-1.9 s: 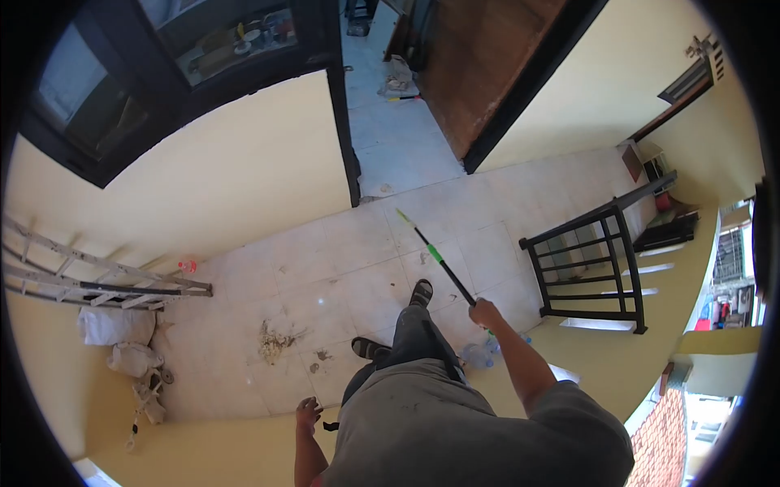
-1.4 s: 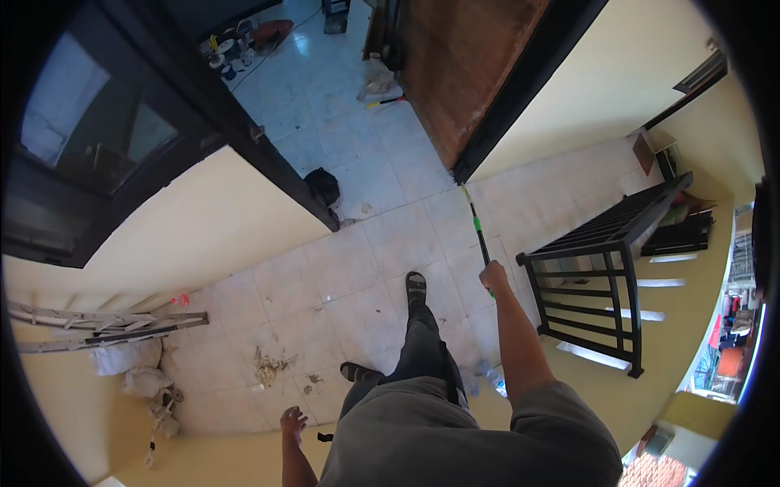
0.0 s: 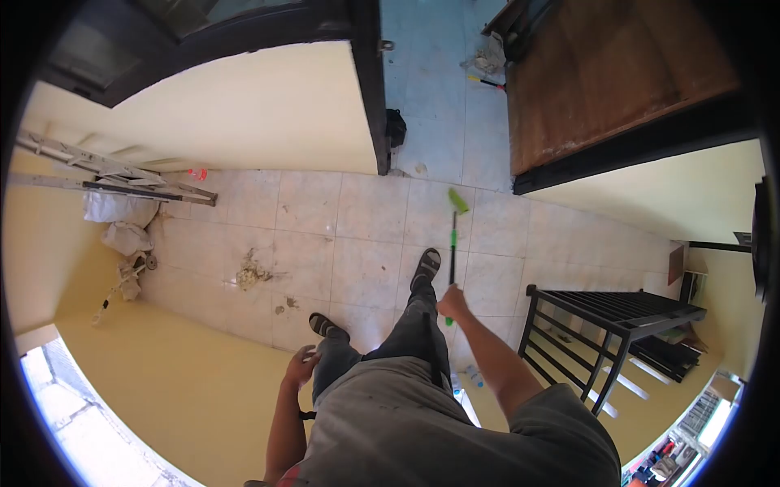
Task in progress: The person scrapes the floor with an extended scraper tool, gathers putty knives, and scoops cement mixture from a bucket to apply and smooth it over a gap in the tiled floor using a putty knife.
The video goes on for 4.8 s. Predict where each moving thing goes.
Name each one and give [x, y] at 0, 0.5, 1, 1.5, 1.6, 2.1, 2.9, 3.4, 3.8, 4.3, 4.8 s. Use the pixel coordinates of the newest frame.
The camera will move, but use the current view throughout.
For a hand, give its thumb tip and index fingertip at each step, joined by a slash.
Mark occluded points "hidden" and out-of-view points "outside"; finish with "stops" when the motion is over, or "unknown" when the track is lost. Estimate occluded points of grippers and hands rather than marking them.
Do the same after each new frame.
green and black long-handled scraper: [453, 243] [294, 301] [403, 325] [275, 330] [273, 322] [281, 343] [257, 166] [283, 151] [285, 155] [289, 160] [289, 160]
left hand: [319, 355]/[314, 347] [233, 390]/[236, 389] [240, 383]/[241, 379] [242, 390]/[244, 388] [243, 395]/[245, 394] [264, 373]/[253, 347] [261, 149]/[257, 150] [282, 134]/[281, 137] [280, 138]/[268, 131] [313, 210]/[307, 205] [413, 259]/[425, 246]
right hand: [441, 303]/[453, 290] [316, 353]/[328, 339] [393, 368]/[403, 365] [274, 371]/[279, 366] [277, 365]/[278, 358] [318, 386]/[329, 381] [409, 360]/[417, 356] [356, 367]/[374, 366] [345, 370]/[360, 370] [371, 372]/[373, 384] [384, 370]/[381, 367]

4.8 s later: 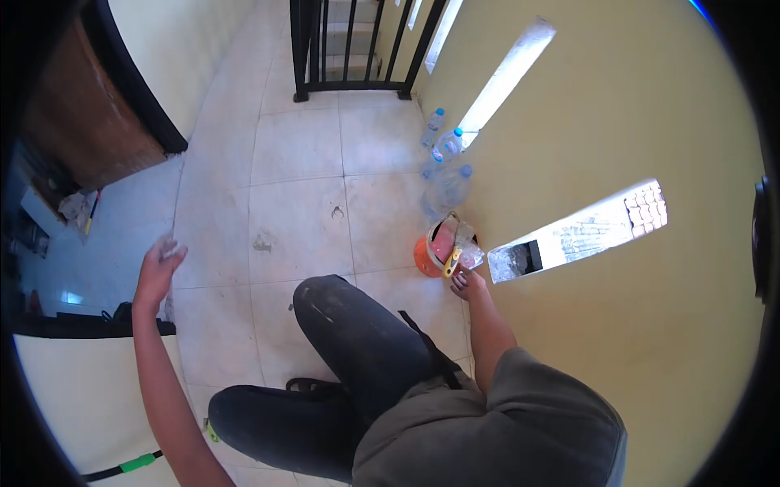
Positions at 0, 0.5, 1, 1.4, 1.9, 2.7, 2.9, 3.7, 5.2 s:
bunch of red and yellow putty knives: [455, 247] [458, 247] [460, 245] [458, 246] [459, 247] [286, 252] [269, 259] [138, 357] [292, 431]
wooden-handled putty knife: hidden hidden hidden hidden hidden [262, 248] [279, 240] [354, 207] hidden
left hand: [186, 252]/[174, 237] [152, 291]/[142, 255] [209, 316]/[206, 304] [219, 319]/[211, 307] [212, 327]/[205, 314] [293, 272]/[282, 269] [280, 282]/[271, 278] [142, 368]/[140, 368] [312, 414]/[319, 423]
right hand: [461, 262]/[459, 269] [460, 260]/[462, 263] [460, 254]/[464, 263] [464, 253]/[468, 252] [467, 255]/[469, 249] [308, 261]/[305, 252] [293, 261]/[290, 258] [359, 202]/[358, 204] [462, 260]/[461, 264]

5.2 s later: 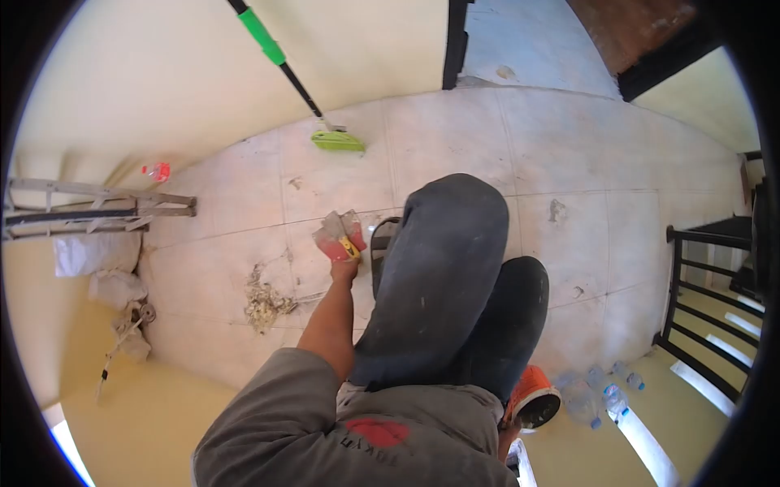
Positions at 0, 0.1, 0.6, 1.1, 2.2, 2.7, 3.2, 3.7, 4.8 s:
orange cement bucket: [534, 398] [538, 396] [589, 269] [529, 155] [563, 141] stops
bunch of red and yellow putty knives: [340, 237] [343, 239] hidden hidden hidden hidden hidden hidden [342, 207]
wooden-handled putty knife: hidden hidden [585, 309] [557, 188] [509, 175] [511, 166] [515, 161] [526, 147] [496, 110]
left hand: [361, 258]/[347, 260] [364, 257]/[350, 258] [354, 249]/[347, 254] [372, 195]/[360, 190] [453, 178]/[426, 129] [453, 177]/[426, 128] stops
right hand: [518, 414]/[514, 412] [523, 411]/[521, 409] [592, 299]/[594, 301] [550, 180]/[556, 183] [508, 165]/[510, 170] [513, 157]/[512, 155] [516, 147]/[511, 146] [534, 137]/[532, 137] [495, 114]/[500, 110]

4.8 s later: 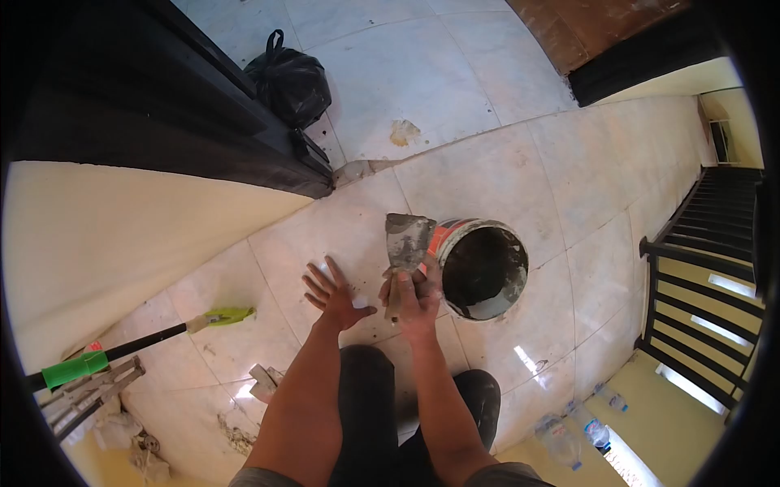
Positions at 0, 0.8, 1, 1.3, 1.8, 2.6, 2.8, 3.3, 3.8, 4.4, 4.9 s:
wooden-handled putty knife: [403, 259] [388, 190] [388, 188] [396, 188] [384, 182] [429, 161] [404, 163] [416, 163] [407, 173] [398, 179] [393, 174]
right hand: [402, 273]/[410, 253] [390, 197]/[390, 184] [389, 200]/[390, 183] [396, 195]/[394, 183] [402, 203]/[382, 180] [434, 185]/[425, 159] [409, 188]/[400, 160] [418, 187]/[413, 161] [407, 194]/[400, 169] [395, 194]/[400, 178] [389, 196]/[395, 178]

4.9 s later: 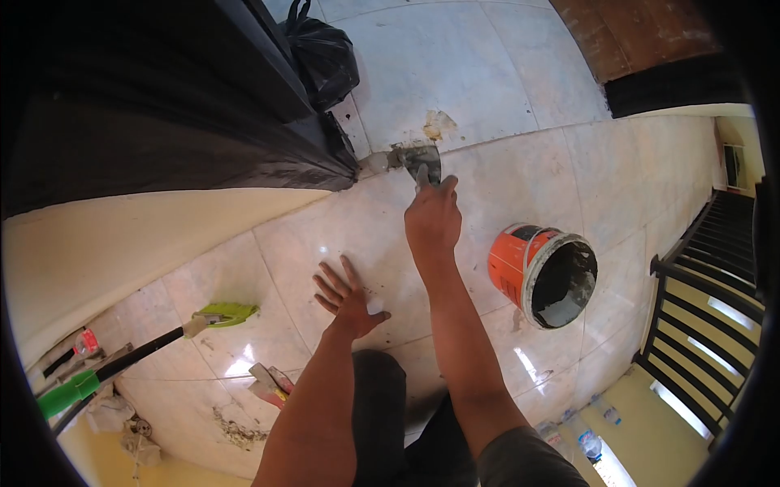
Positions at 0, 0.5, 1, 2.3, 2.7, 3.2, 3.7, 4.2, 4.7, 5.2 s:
wooden-handled putty knife: [425, 172] [419, 169] [433, 161] [403, 177] [391, 195] [395, 205] [422, 200] [417, 178] [452, 177] [442, 175]
right hand: [419, 196]/[426, 175] [421, 202]/[422, 173] [431, 194]/[432, 157] [389, 191]/[405, 175] [377, 204]/[391, 186] [380, 218]/[389, 201] [427, 205]/[415, 202] [408, 203]/[419, 177] [438, 204]/[448, 175] [434, 204]/[442, 173]

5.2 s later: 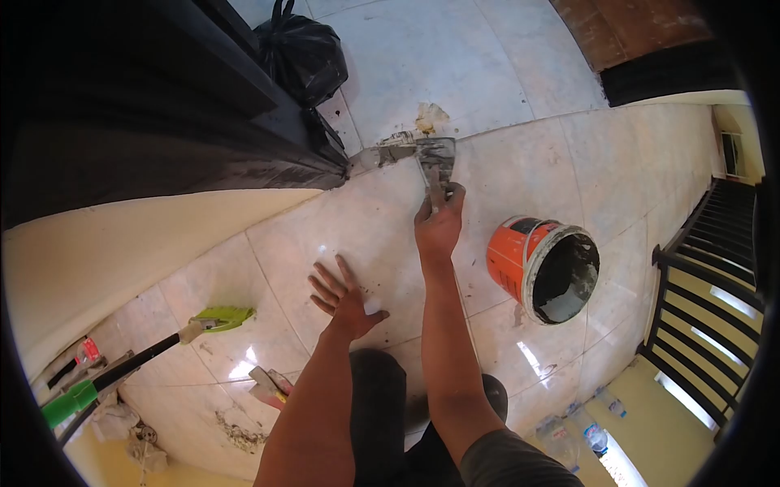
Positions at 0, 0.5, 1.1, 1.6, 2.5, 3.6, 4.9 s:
wooden-handled putty knife: [436, 169] [438, 174] [590, 318] [572, 299] [548, 275] [471, 222] [408, 175]
right hand: [429, 199]/[436, 167] [430, 202]/[434, 171] [589, 350]/[589, 326] [560, 284]/[558, 281] [544, 279]/[544, 289] [464, 258]/[466, 234] [418, 216]/[414, 185]

